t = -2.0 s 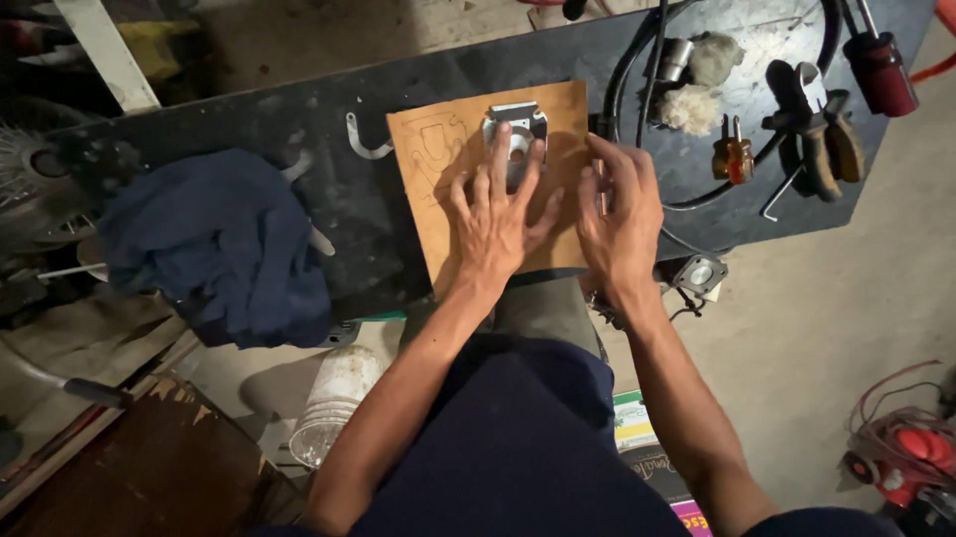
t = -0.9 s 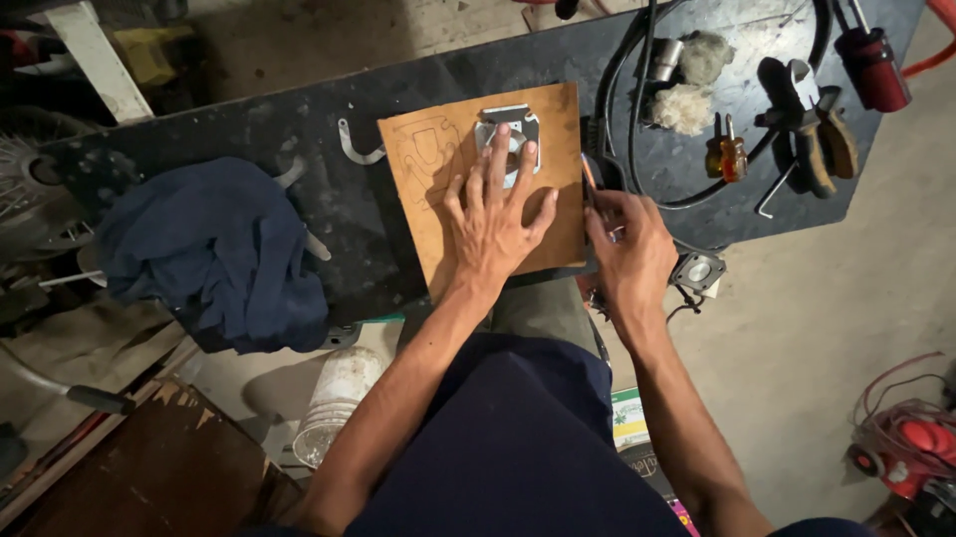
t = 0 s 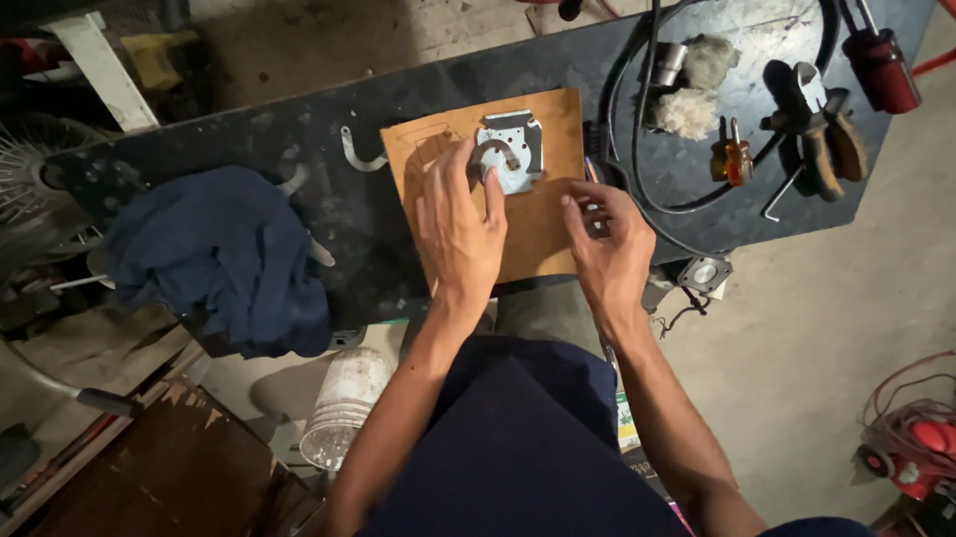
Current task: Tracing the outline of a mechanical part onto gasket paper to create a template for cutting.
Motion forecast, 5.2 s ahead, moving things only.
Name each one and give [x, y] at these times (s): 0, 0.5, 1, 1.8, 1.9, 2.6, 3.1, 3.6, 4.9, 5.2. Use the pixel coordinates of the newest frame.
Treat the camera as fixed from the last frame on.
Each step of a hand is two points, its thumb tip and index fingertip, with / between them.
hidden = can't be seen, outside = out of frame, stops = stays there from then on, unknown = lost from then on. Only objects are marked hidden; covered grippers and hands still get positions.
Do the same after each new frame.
U-shaped thin metal reed: [499, 149] [499, 151] [468, 170] [317, 170] [306, 162] hidden hidden hidden hidden hidden
left hand: [493, 173]/[469, 136] [485, 168]/[471, 143] [454, 186]/[443, 164] [308, 202]/[289, 199] [291, 194]/[272, 192] outside [513, 85]/[507, 81] [503, 122]/[501, 111] [271, 152]/[282, 139] [254, 238]/[263, 228]
right hand: [568, 199]/[575, 184] [574, 195]/[578, 184] [578, 195]/[578, 183] [558, 196]/[556, 187] [558, 195]/[556, 187] [570, 206]/[565, 200] [571, 205]/[567, 201] [546, 180]/[556, 171] [370, 148]/[374, 107] [344, 162]/[344, 125]

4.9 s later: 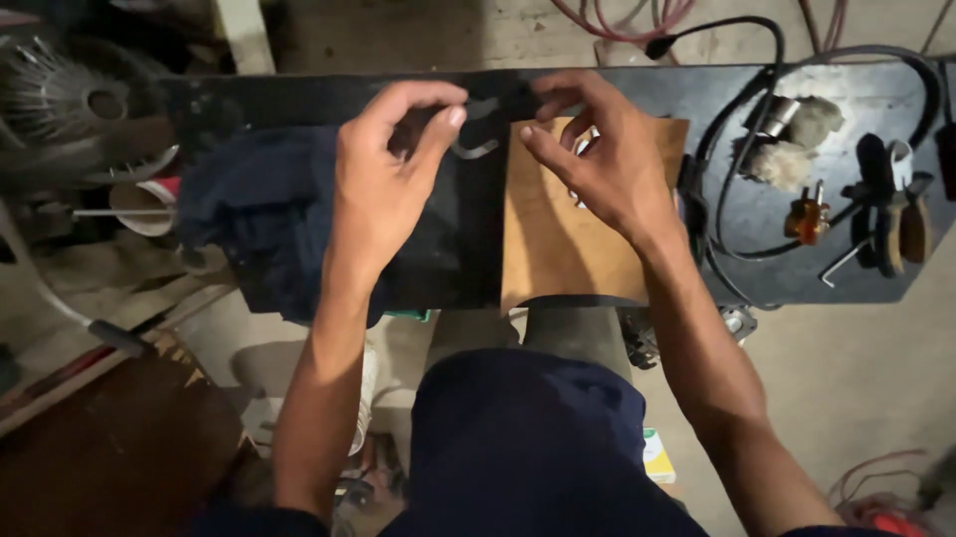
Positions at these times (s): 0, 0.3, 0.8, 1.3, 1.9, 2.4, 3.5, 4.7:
small flat metal reed tab: [393, 228] [393, 228] [393, 228] [393, 228] [393, 228] [390, 222] [571, 246] [602, 169]
left hand: [455, 111]/[464, 101] [395, 192]/[402, 185] [396, 175]/[402, 167] [365, 166]/[360, 140] [329, 200]/[332, 176] [398, 240]/[362, 214] [586, 230]/[588, 220] [585, 196]/[587, 179]
right hand: [525, 130]/[535, 92] [488, 138]/[495, 103] [534, 136]/[542, 104] [556, 159]/[557, 129] [410, 296]/[404, 263] [469, 316]/[464, 291] [588, 256]/[582, 249] [615, 188]/[631, 194]

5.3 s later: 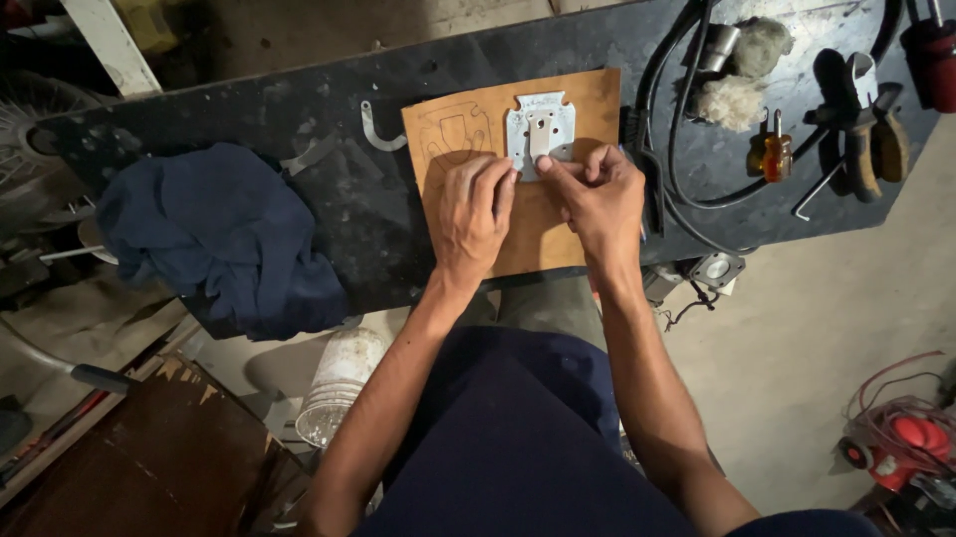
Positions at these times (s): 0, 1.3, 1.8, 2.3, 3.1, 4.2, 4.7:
perforated silver metal plate: [539, 136] [539, 136] [539, 136] [545, 138] [537, 137] [384, 82] [428, 99]
small flat metal reed tab: [539, 137] [541, 138] [541, 138] [599, 154] [577, 143] [520, 137] [525, 136]
left hand: [514, 176]/[512, 158] [514, 177]/[511, 158] [518, 177]/[508, 153] [541, 189]/[552, 77] [530, 177]/[533, 96] [402, 134]/[345, 46] [444, 159]/[370, 88]
right hand: [544, 159]/[584, 181] [545, 160]/[598, 174] [547, 160]/[595, 176] [593, 179]/[605, 172] [574, 171]/[600, 191] [531, 165]/[574, 177] [550, 149]/[577, 180]

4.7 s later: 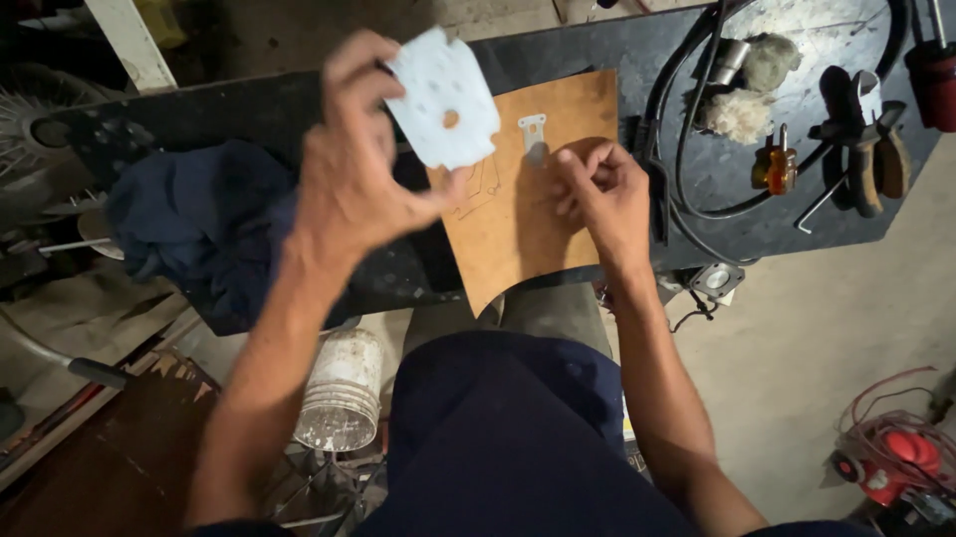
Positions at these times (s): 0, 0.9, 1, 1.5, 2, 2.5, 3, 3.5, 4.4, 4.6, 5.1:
perforated silver metal plate: [442, 100] [377, 47] [369, 59] [399, 240] [386, 288] [412, 295] [400, 279] stops
small flat metal reed tab: [533, 137] [533, 137] [533, 137] [539, 138] [509, 241] [488, 250] [488, 249] [489, 249] [488, 249] [488, 250] [495, 241]
left hand: [457, 160]/[389, 86] [410, 99]/[320, 28] [404, 114]/[308, 38] [432, 280]/[355, 277] [415, 307]/[354, 322] [435, 325]/[376, 333] [413, 308]/[376, 298] [411, 310]/[377, 295] stops
right hand: [562, 153]/[587, 184] [569, 177]/[583, 163] [559, 171]/[571, 168] [535, 162]/[550, 159] [499, 261]/[524, 248] [490, 263]/[505, 256] [490, 265]/[502, 258] [488, 267]/[501, 258] [484, 268]/[499, 260] [484, 268]/[500, 260] [492, 261]/[506, 254]

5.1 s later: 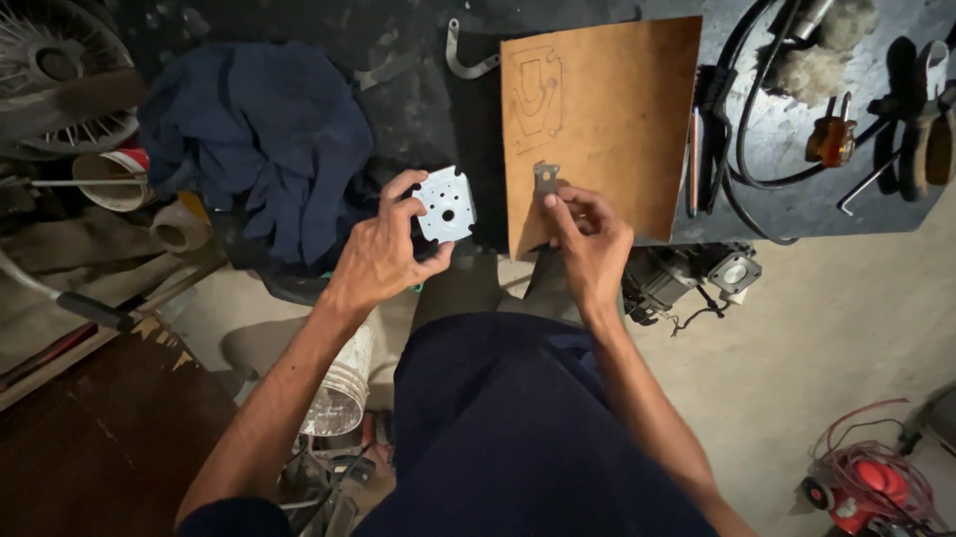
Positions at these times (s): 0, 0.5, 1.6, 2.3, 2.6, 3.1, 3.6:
perforated silver metal plate: [444, 206] [446, 201] [434, 195] stops
orange pen with blue end: [695, 161] [695, 162] [472, 269] [465, 252] [461, 254] [462, 255] [501, 285]
left hand: [446, 243]/[423, 215] [452, 238]/[424, 207] [445, 233]/[402, 184] [432, 224]/[399, 183] [430, 225]/[399, 183] [434, 227]/[401, 183] [435, 236]/[405, 183]
right hand: [545, 198]/[558, 195] [699, 202]/[700, 202] [436, 231]/[446, 228] [423, 187]/[437, 213] [418, 187]/[432, 213] [423, 187]/[437, 213] [451, 225]/[463, 233]

